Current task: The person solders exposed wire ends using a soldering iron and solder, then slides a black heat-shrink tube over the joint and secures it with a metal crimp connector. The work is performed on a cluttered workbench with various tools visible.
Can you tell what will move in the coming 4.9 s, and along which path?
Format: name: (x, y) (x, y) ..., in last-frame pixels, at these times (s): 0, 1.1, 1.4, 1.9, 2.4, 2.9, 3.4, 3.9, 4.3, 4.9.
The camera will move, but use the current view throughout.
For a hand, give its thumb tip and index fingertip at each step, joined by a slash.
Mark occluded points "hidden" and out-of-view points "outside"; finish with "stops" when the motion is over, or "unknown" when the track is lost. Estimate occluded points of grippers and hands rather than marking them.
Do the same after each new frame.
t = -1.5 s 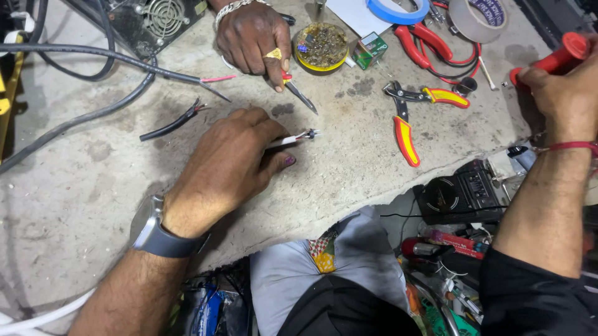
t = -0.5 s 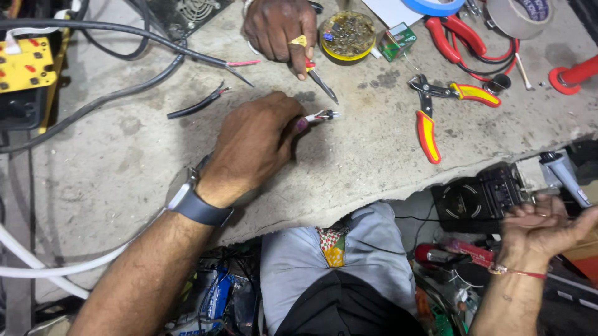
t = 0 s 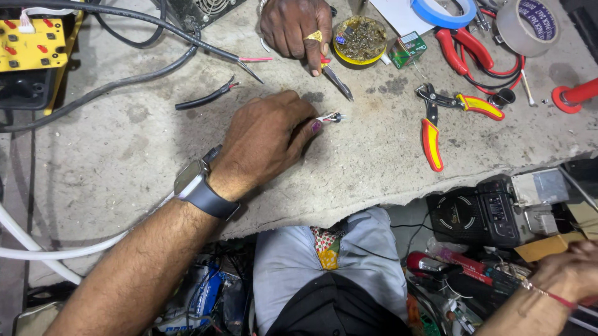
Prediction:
grey soldering iron: (584, 194) (529, 131) (523, 129) (516, 127) (506, 120) (517, 122) (423, 186) (396, 180) stops
left hand: (319, 126)/(311, 121) (319, 135)/(310, 130) (318, 136)/(309, 130) (316, 140)/(307, 133) (316, 139)/(308, 131) (316, 134)/(307, 127) (314, 128)/(303, 125) (311, 129)/(299, 123) stops
right hand: outside (537, 128)/(542, 137) (529, 126)/(537, 134) (519, 124)/(525, 132) (511, 120)/(522, 126) (533, 132)/(539, 127) (431, 196)/(468, 185) (410, 183)/(440, 172) stops

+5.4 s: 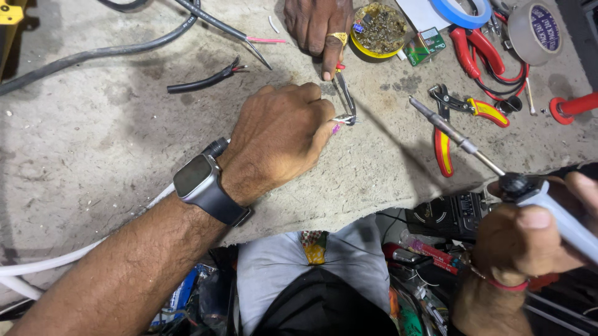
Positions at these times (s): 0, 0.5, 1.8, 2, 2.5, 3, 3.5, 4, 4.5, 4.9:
white cable with small pin connector: (344, 119) (350, 128) (346, 130) (347, 130) (346, 130) (346, 129) (351, 130) (346, 133) (356, 131) (362, 127)
grey soldering iron: (533, 196) (489, 208) (425, 213) (426, 212) (426, 212) (428, 210) (455, 215) outside (564, 207) (571, 209)
left hand: (331, 130)/(320, 124) (339, 136)/(333, 129) (341, 139)/(328, 133) (342, 139)/(327, 135) (341, 140)/(326, 136) (341, 138)/(325, 135) (341, 138)/(331, 132) (336, 140)/(334, 129) (343, 139)/(339, 130) (353, 138)/(348, 126)
right hand: (525, 202)/(549, 179) (479, 215)/(472, 202) (422, 217)/(424, 212) (423, 218)/(422, 213) (424, 218)/(420, 212) (426, 216)/(422, 212) (457, 226)/(443, 212) outside (581, 205)/(555, 203) (470, 189)/(537, 147)

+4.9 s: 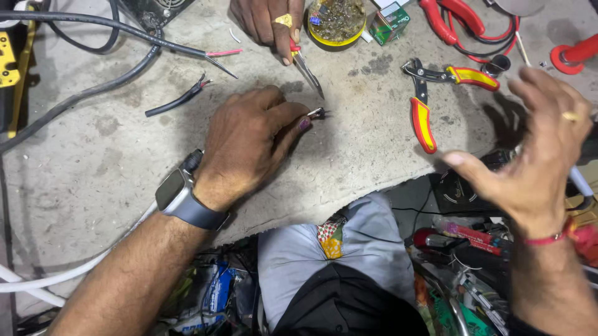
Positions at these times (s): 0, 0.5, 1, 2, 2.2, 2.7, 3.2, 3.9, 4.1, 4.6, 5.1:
white cable with small pin connector: (315, 113) (306, 117) (305, 105) (305, 103) (302, 103) (323, 128) (326, 140) (330, 140) stops
red and yellow wire stripper: (433, 90) (432, 94) (353, 150) (356, 135) (415, 79) (428, 80) stops
left hand: (307, 126)/(302, 114) (300, 125)/(295, 118) (293, 118)/(292, 108) (295, 116)/(295, 104) (294, 115)/(290, 106) (301, 147)/(309, 134) (306, 146)/(313, 138) (309, 153)/(313, 146) (313, 154)/(317, 145) (322, 162)/(316, 156) (317, 153)/(318, 144)
right hand: (451, 157)/(517, 100) (418, 145)/(463, 64) (347, 193)/(353, 139) (348, 162)/(346, 132) (386, 116)/(415, 74) (344, 131)/(338, 106) (339, 149)/(339, 134) (341, 150)/(341, 133) (342, 151)/(342, 134) (343, 149)/(339, 125) (340, 149)/(343, 133)

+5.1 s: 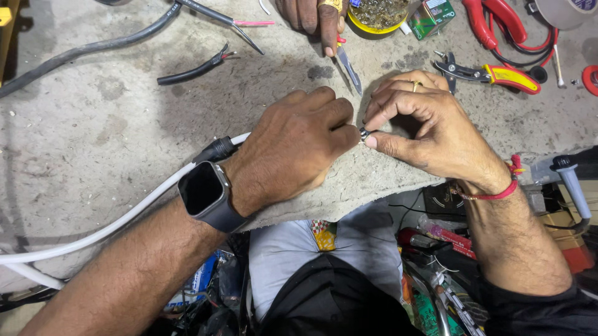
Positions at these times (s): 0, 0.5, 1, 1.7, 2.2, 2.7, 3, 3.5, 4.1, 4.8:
grey soldering iron: (568, 175) (568, 175) (568, 175) (572, 181) outside (499, 226) (479, 220) (467, 236) (473, 236) (485, 225)
left hand: (342, 149)/(345, 139) (345, 135)/(352, 125) (352, 150)/(350, 141) (348, 157)/(345, 148) (350, 160)/(346, 149) (349, 163)/(344, 151) (349, 158)/(347, 147) (346, 160)/(347, 147) (349, 162)/(349, 149) (356, 152)/(347, 139)
right hand: (365, 147)/(372, 130) (368, 146)/(374, 132) (370, 147)/(377, 132) outside/(578, 182) outside/(585, 245) (514, 236)/(536, 225) (479, 231)/(510, 223) (465, 240)/(489, 228) (470, 244)/(491, 232) (503, 236)/(510, 222)

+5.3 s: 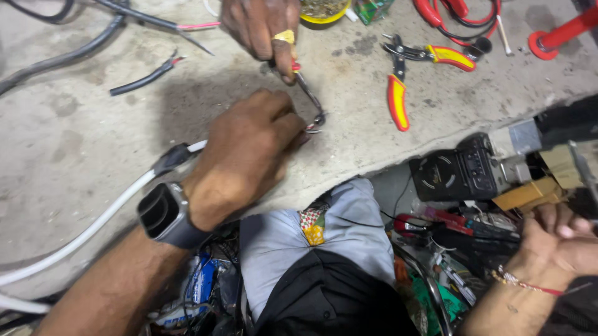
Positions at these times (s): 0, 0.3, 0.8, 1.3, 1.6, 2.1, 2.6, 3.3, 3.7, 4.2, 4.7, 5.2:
white cable with small pin connector: (313, 125) (312, 131) (317, 119) (323, 119) (324, 121) (317, 114) (320, 111) (327, 111) stops
grey soldering iron: (585, 173) (591, 210) (528, 138) stops
left hand: (300, 139)/(299, 128) (289, 152)/(300, 133) (302, 148)/(296, 140) (302, 153)/(295, 148) (301, 145)/(293, 146) (294, 123)/(296, 118) (308, 129)/(300, 122) (323, 134)/(314, 109) (328, 130)/(315, 106) (304, 128)/(314, 118) (316, 130)/(314, 118) (312, 127)/(316, 112)
right hand: outside/(594, 228) outside/(596, 205) (520, 129)/(491, 145) (339, 126)/(328, 107) (336, 134)/(325, 111) (333, 125)/(322, 105) (337, 119)/(324, 103) (336, 120)/(331, 104) (336, 122)/(333, 108) (337, 121)/(328, 107) (337, 120)/(331, 105) (351, 128)/(350, 111)

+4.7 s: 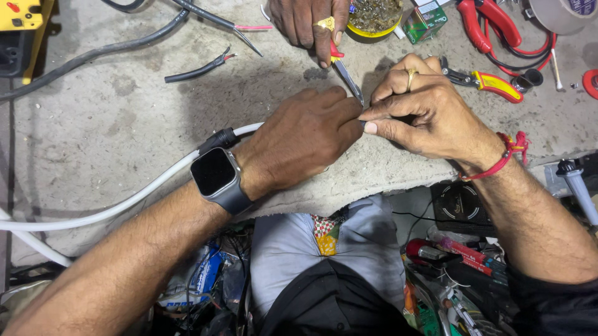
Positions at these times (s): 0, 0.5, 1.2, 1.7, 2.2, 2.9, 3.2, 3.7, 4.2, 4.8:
left hand: (347, 143)/(347, 131) (343, 139)/(350, 125) (336, 139)/(346, 127) (339, 144)/(347, 129) (308, 146)/(342, 133) (322, 141)/(338, 129) (325, 137)/(339, 128) (332, 141)/(339, 127) (339, 145)/(339, 131) (343, 140)/(343, 129)
right hand: (369, 135)/(365, 119) (382, 146)/(384, 129) (389, 138)/(390, 124) (364, 136)/(369, 126) (474, 88)/(492, 68) (501, 82)/(519, 60) (506, 108)/(517, 97) (524, 182)/(525, 182) outside/(560, 208) outside/(568, 184)

